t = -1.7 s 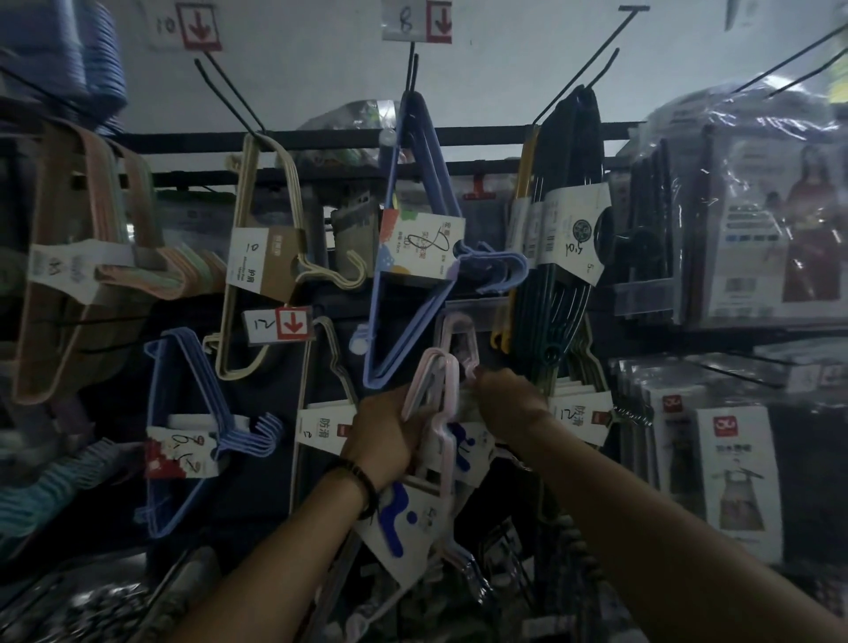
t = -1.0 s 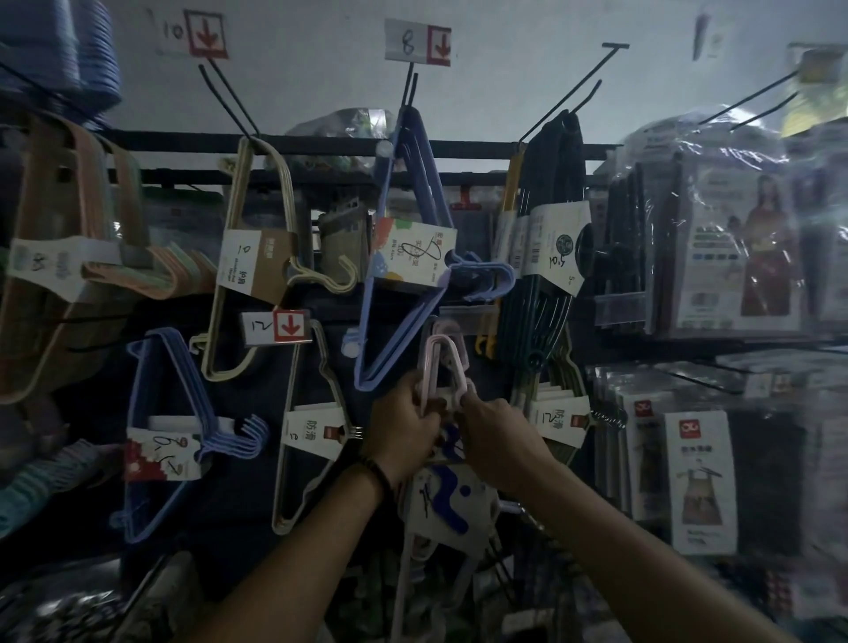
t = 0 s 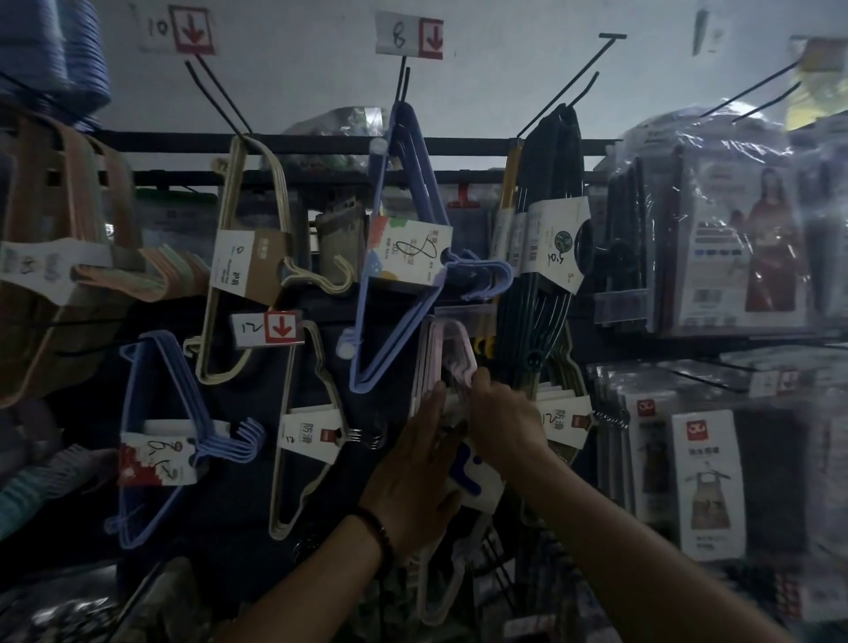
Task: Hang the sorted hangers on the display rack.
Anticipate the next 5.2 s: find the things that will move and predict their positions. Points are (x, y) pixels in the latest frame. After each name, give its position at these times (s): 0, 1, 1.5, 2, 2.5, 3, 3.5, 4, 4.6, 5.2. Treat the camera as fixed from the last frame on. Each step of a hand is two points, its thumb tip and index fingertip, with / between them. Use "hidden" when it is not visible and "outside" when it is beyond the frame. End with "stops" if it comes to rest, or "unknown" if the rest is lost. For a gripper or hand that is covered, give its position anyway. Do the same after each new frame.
pink hanger pack with blue-logo label: (461, 471) (469, 426) (417, 491) stops
left hand: (465, 484)/(463, 409) (450, 494)/(437, 439) outside unknown
right hand: (482, 412)/(479, 384) (465, 449)/(465, 433) outside unknown

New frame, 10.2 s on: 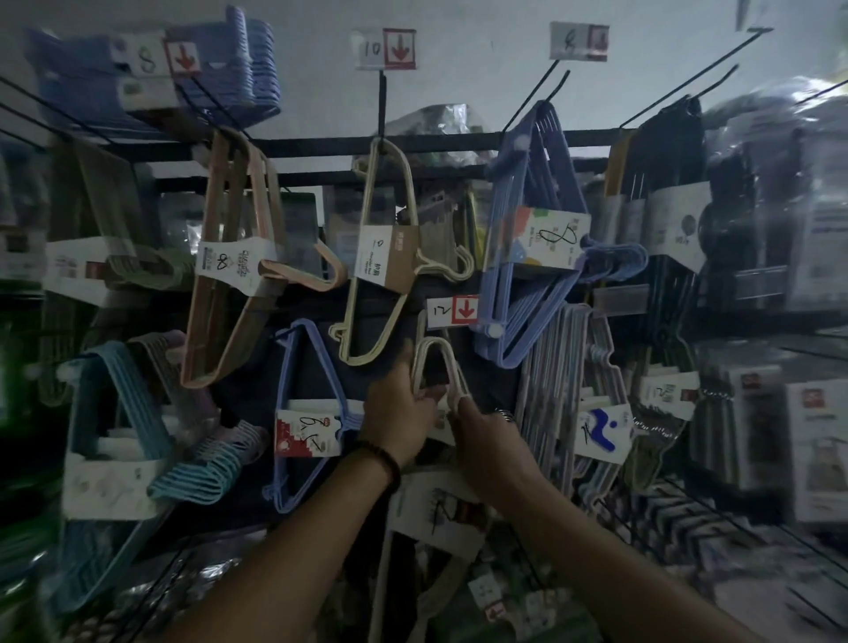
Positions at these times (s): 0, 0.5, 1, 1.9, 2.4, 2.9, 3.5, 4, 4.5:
beige hanger pack with white label: (435, 510) (458, 476) (454, 458) (447, 414) (445, 409) (408, 472) hidden hidden hidden
left hand: (439, 383)/(417, 341) (465, 458)/(440, 389) (466, 452)/(443, 384) (455, 438)/(423, 374) (441, 445)/(421, 419) outside unknown
right hand: (457, 422)/(463, 421) (483, 407)/(482, 390) (478, 390)/(484, 373) (455, 407)/(463, 363) (451, 420)/(464, 372) outside unknown

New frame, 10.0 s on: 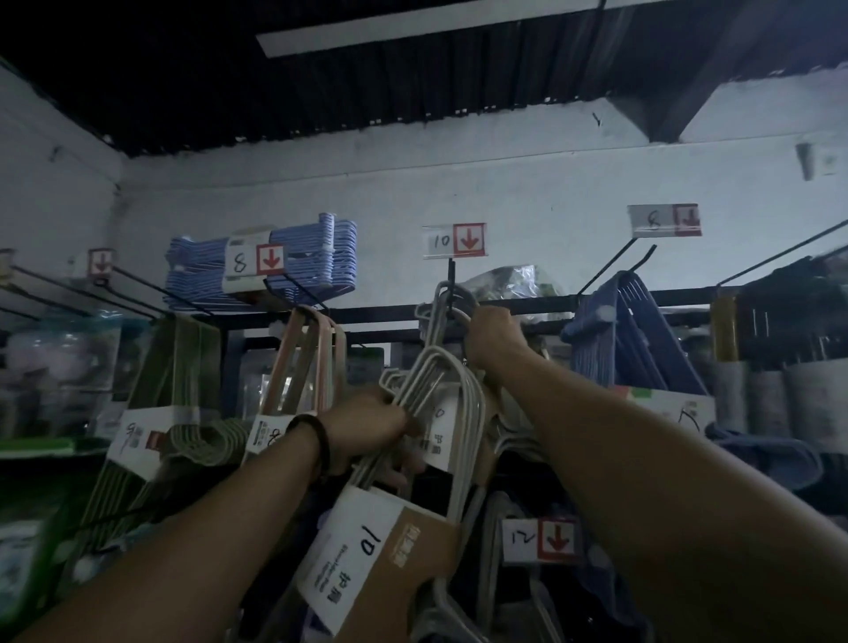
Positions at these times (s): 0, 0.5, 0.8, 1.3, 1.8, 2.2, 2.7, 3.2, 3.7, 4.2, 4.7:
grey hanger pack with brown-white label: (378, 557) (408, 558) (389, 556) (385, 531) (468, 467) (468, 428) (464, 421) (456, 432) (442, 447) (399, 550) hidden
left hand: (416, 427)/(424, 419) (429, 426)/(432, 429) (414, 414)/(419, 444) (378, 375)/(392, 401) (447, 373)/(427, 334) (491, 369)/(448, 305) (490, 362)/(460, 313) (478, 427)/(453, 369) (444, 462)/(439, 428) unknown
right hand: (475, 338)/(482, 333) (472, 350)/(492, 355) (470, 322)/(497, 341) (398, 313)/(423, 378) (477, 350)/(493, 345) (467, 285)/(471, 278) (464, 299)/(474, 296) (483, 360)/(492, 353) (456, 364)/(471, 385) outside unknown

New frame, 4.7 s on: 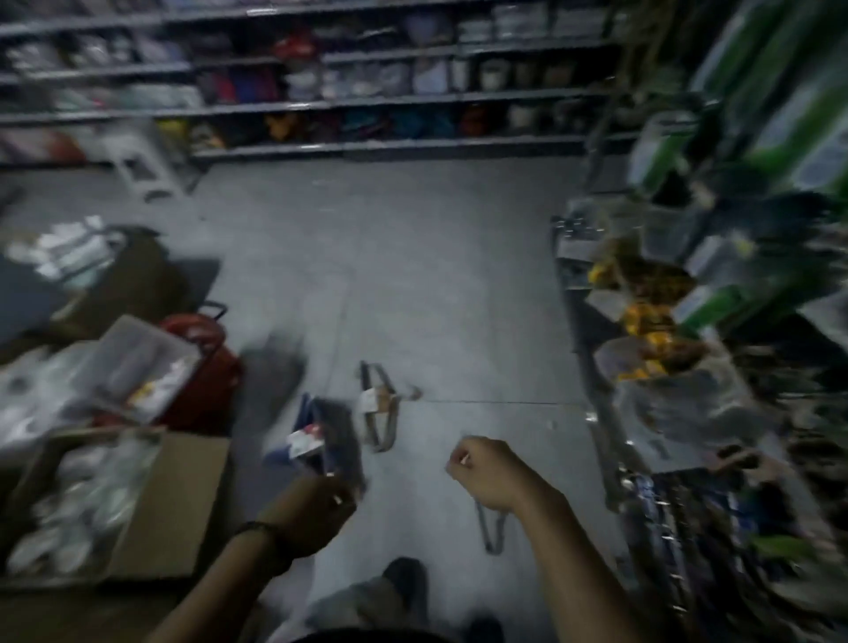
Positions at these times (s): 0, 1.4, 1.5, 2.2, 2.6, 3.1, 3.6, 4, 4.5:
blue hanger pack with red-white label: (309, 440) (300, 437) (303, 437) (294, 431) (252, 369) (205, 314) (316, 293) (619, 279) outside
left hand: (348, 504)/(344, 518) (307, 459)/(307, 457) (309, 459)/(311, 456) (299, 452)/(301, 456) (255, 395)/(247, 395) (210, 321)/(204, 302) (320, 255)/(348, 217) (590, 202)/(597, 223) outside
right hand: (448, 462)/(457, 471) (316, 460)/(322, 449) (319, 458)/(321, 453) (313, 455)/(315, 455) (268, 383)/(289, 352) (215, 313)/(238, 258) (344, 293)/(372, 260) (625, 284)/(697, 283) outside

